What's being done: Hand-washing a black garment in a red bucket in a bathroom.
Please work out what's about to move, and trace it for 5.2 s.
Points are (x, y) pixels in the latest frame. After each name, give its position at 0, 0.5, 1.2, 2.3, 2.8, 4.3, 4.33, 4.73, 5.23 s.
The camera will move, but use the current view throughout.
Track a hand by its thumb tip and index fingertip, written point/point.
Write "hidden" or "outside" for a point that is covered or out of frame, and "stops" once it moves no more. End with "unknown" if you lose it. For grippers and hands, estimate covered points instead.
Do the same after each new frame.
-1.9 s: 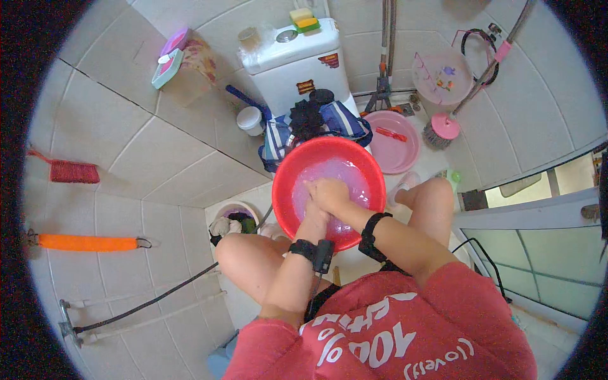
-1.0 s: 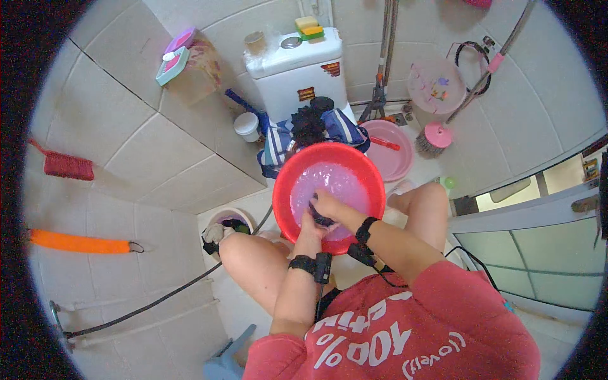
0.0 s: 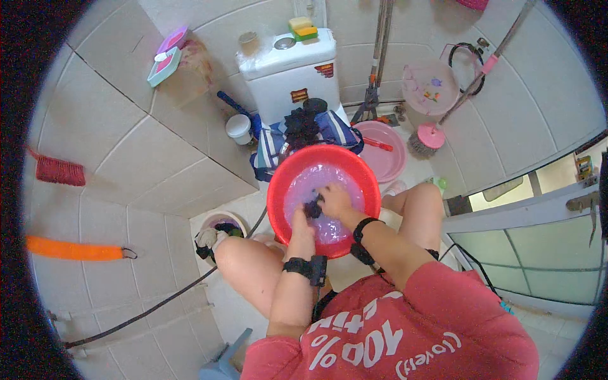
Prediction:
small black garment: (313, 206) (300, 203) (326, 203) (328, 211) (328, 199) (324, 186) (325, 184) (315, 102) hidden
left hand: (300, 204)/(307, 201) (291, 199)/(306, 197) (311, 197)/(322, 195) (319, 196)/(326, 195) (305, 200)/(311, 199) (307, 180)/(329, 177) (307, 178)/(329, 177) (282, 155)/(289, 153) (275, 152)/(279, 150)
right hand: (321, 192)/(326, 189) (297, 208)/(302, 202) (328, 185)/(335, 187) (311, 188)/(322, 200) (335, 201)/(338, 190) (311, 162)/(317, 177) (312, 163)/(318, 173) (307, 105)/(310, 99) (311, 118)/(311, 103)

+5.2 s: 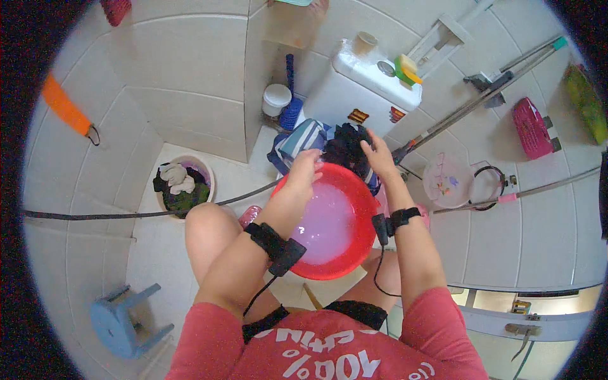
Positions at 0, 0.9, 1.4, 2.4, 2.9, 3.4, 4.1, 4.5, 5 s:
red plastic basin: (325, 221) (330, 230) (411, 242) (410, 300) (372, 323) (363, 328) (365, 336) (386, 326) (477, 238)
left hand: (320, 151)/(320, 151) (273, 155)/(271, 151) (266, 146)/(269, 144) (263, 159)/(267, 162) (264, 174)/(271, 177) (278, 184)/(286, 186) (274, 190)/(280, 191) (281, 191)/(286, 192) (299, 188)/(303, 187)
right hand: (364, 145)/(370, 132) (353, 256)/(352, 255) (413, 270)/(412, 267) (393, 314)/(394, 314) (358, 339)/(354, 340) (360, 331)/(360, 330) (362, 341)/(364, 341) (384, 329)/(392, 325) (470, 253)/(479, 247)

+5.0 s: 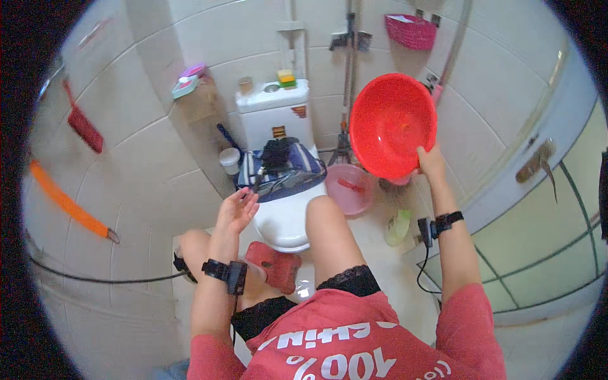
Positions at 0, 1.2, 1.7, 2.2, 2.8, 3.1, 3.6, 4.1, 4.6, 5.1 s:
red plastic basin: (393, 126) (288, 215) (287, 211) (290, 212) (295, 210) (289, 207) (129, 233) (143, 378) outside (135, 338)
bundle of black clothes: (275, 154) (275, 154) (275, 154) (278, 156) (290, 193) (294, 217) (154, 221) (148, 373) outside hidden
left hand: (241, 190)/(246, 190) (243, 198)/(249, 197) (260, 222)/(265, 220) (268, 230)/(268, 228) (275, 236)/(281, 232) (263, 236)/(268, 234) (150, 269)/(153, 259) outside outside (136, 241)/(140, 234)
right hand: (422, 149)/(429, 139) (346, 193)/(348, 195) (301, 168)/(302, 140) (281, 155)/(277, 142) (302, 180)/(296, 167) (337, 148)/(336, 139) (340, 148)/(338, 142) (308, 153)/(305, 150) (317, 162)/(315, 158) (342, 192)/(341, 192)

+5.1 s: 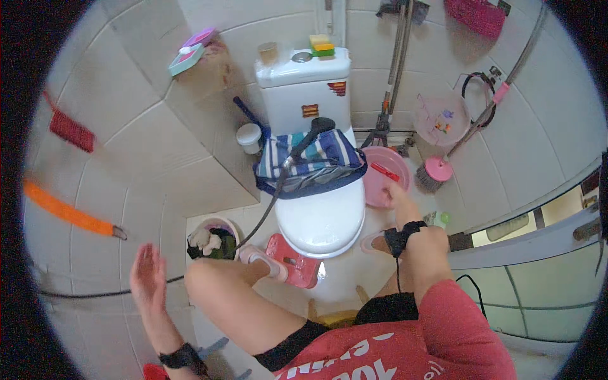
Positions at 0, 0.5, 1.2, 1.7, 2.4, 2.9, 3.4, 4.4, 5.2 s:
pink plastic basin: (383, 176) (383, 176) (383, 176) (407, 171) (436, 168) (370, 210) (330, 203) (326, 212) (326, 212)
red plastic comb: (385, 171) (385, 171) (385, 171) (408, 179) (440, 164) (358, 187) (316, 200) (315, 204) (312, 93)
left hand: (144, 254)/(149, 242) (291, 156)/(297, 159) (284, 157)/(287, 161) (287, 150)/(290, 155) (298, 147)/(304, 147) (303, 197)/(302, 202) (277, 208)/(277, 204) (268, 175)/(262, 168) (249, 146)/(247, 143)
right hand: (394, 190)/(392, 188) (393, 199)/(388, 201) (396, 207)/(390, 208) (409, 196)/(406, 196) (459, 204)/(457, 202) (442, 219)/(439, 215) (392, 203)/(394, 202) (332, 198)/(329, 195) (334, 100)/(332, 99)

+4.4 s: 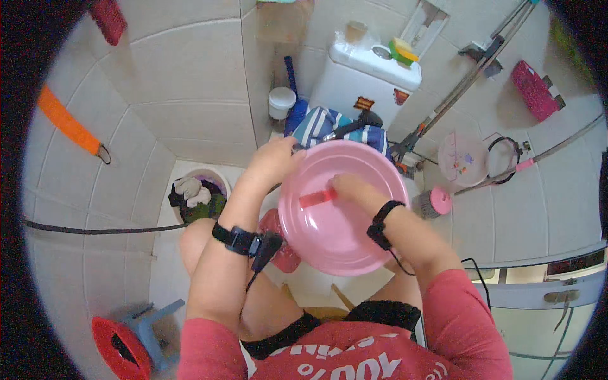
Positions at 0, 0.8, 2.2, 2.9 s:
red plastic comb: (321, 197) (377, 93) (363, 56) (363, 56)
black shower head with hose: (368, 120) (368, 120) (348, 128) (356, 157)
left hand: (300, 155)/(291, 144) (301, 119)/(293, 113) (323, 122)/(313, 118) (306, 169)/(304, 154)
right hand: (338, 196)/(335, 192) (390, 109)/(385, 106) (357, 130)/(351, 124) (348, 159)/(356, 131)

